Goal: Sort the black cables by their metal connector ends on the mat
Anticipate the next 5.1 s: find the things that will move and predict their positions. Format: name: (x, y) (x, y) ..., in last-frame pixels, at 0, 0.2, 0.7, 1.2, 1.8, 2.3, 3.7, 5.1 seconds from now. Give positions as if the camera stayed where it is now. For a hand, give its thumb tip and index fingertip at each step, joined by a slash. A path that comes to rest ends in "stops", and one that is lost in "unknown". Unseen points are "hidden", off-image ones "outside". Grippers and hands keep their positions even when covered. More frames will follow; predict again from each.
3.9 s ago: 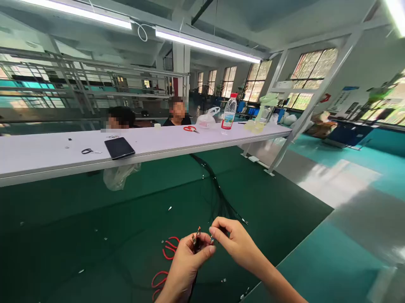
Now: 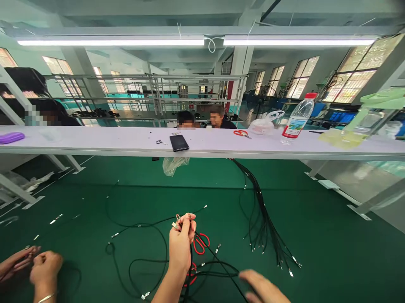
bunch of black cables with metal connectors: (187, 231) (200, 235) (203, 243) (206, 243) (202, 243) (202, 245) (199, 247) (194, 247)
left hand: (190, 214)/(194, 217) (210, 223)/(213, 233) (218, 235)/(218, 235) (221, 238)/(223, 243) (218, 237)/(219, 244) (219, 240)/(218, 239) (213, 242)/(214, 250) (209, 243)/(208, 244)
right hand: (241, 277)/(234, 265) (223, 232)/(219, 229) (218, 220)/(214, 216) (219, 222)/(216, 219) (217, 222)/(225, 232) (219, 228)/(228, 238) (214, 231)/(223, 240) (212, 230)/(221, 243)

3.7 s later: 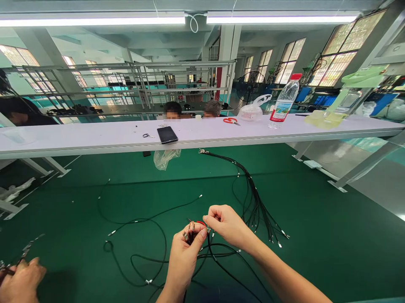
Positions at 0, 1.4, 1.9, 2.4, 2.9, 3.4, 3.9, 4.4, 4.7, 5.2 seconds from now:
bunch of black cables with metal connectors: (192, 236) (187, 237) (188, 236) (187, 234) (171, 240) (159, 240) (166, 241) (171, 252) stops
red-handled scissors: (201, 224) (201, 224) (201, 224) (201, 224) (201, 224) (193, 229) (201, 218) (200, 234) stops
left hand: (206, 229)/(207, 236) (201, 230)/(201, 232) (203, 230)/(203, 234) (202, 228)/(201, 230) (185, 230)/(185, 231) (172, 229)/(172, 233) (180, 232)/(179, 236) (188, 246)/(186, 251) (190, 248)/(186, 251) (193, 250)/(188, 252)
right hand: (206, 218)/(215, 226) (204, 218)/(213, 229) (204, 216)/(213, 229) (204, 213)/(211, 226) (202, 216)/(201, 219) (203, 226)/(201, 228) (210, 224)/(202, 225) (212, 243)/(211, 232) (213, 242)/(209, 235) (214, 241)/(212, 235)

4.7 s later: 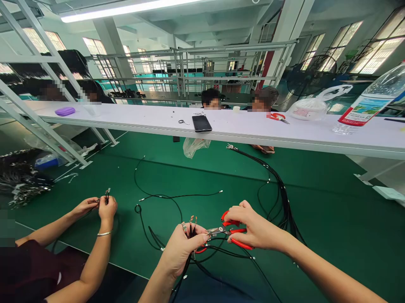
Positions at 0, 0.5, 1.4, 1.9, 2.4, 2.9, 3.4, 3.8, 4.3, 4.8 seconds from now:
bunch of black cables with metal connectors: (192, 232) (193, 231) (192, 228) (194, 225) (194, 226) (194, 227) (196, 229) (197, 228) (199, 230) (200, 227)
red-handled scissors: (229, 231) (228, 228) (224, 222) (218, 208) stops
left hand: (209, 234)/(204, 235) (212, 237)/(205, 237) (204, 226)/(201, 227) (208, 224)/(204, 225) (210, 227)/(207, 229) (211, 227)/(208, 231) (214, 229)/(210, 230) (213, 230)/(211, 231) (215, 230)/(213, 236) (213, 225)/(212, 233)
right hand: (232, 237)/(229, 229) (233, 237)/(232, 231) (228, 224)/(225, 222) (218, 208)/(214, 215) (213, 220)/(219, 231) (215, 221)/(220, 232) (218, 215)/(225, 230) (219, 215)/(220, 226) (217, 217)/(220, 225) (214, 215)/(222, 227)

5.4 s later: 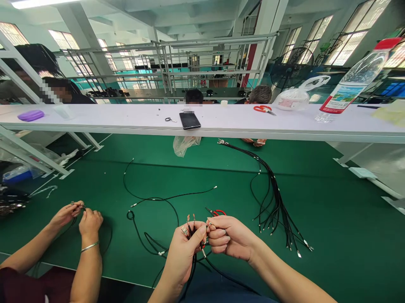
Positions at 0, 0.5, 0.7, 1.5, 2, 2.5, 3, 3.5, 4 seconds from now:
left hand: (207, 225)/(207, 233) (207, 225)/(205, 233) (207, 227)/(205, 231) (207, 226)/(205, 226) (206, 228)/(204, 229) (156, 246)/(150, 240) unknown
right hand: (208, 219)/(214, 229) (208, 215)/(215, 227) (211, 215)/(213, 221) (212, 216)/(215, 211) (211, 221)/(214, 217) (209, 220)/(215, 217) (210, 220)/(215, 216) (204, 251)/(210, 265) (203, 247)/(209, 257)

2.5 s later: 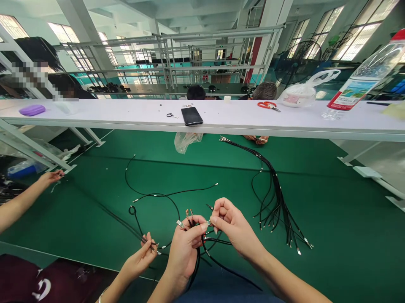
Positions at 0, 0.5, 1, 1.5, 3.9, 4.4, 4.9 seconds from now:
bunch of black cables with metal connectors: (192, 226) (195, 228) (195, 235) (190, 233) (267, 236) outside (248, 197)
right hand: (211, 217)/(217, 214) (212, 217)/(216, 213) (206, 247)/(212, 261) (204, 243)/(211, 253) (342, 249)/(344, 246) outside (347, 271)/(322, 257)

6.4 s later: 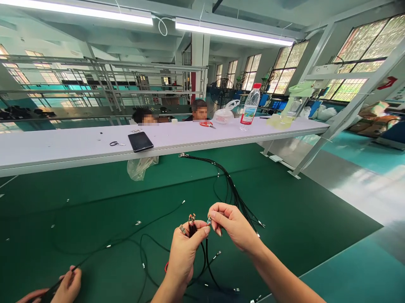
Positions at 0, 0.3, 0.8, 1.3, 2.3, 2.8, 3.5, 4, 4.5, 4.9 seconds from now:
bunch of black cables with metal connectors: (192, 231) (194, 232) (190, 235) (190, 233) hidden hidden (178, 248) (179, 249) (183, 249) (176, 249)
right hand: (209, 211)/(211, 220) (207, 214)/(209, 222) (202, 214)/(214, 225) (200, 216)/(213, 227) unknown

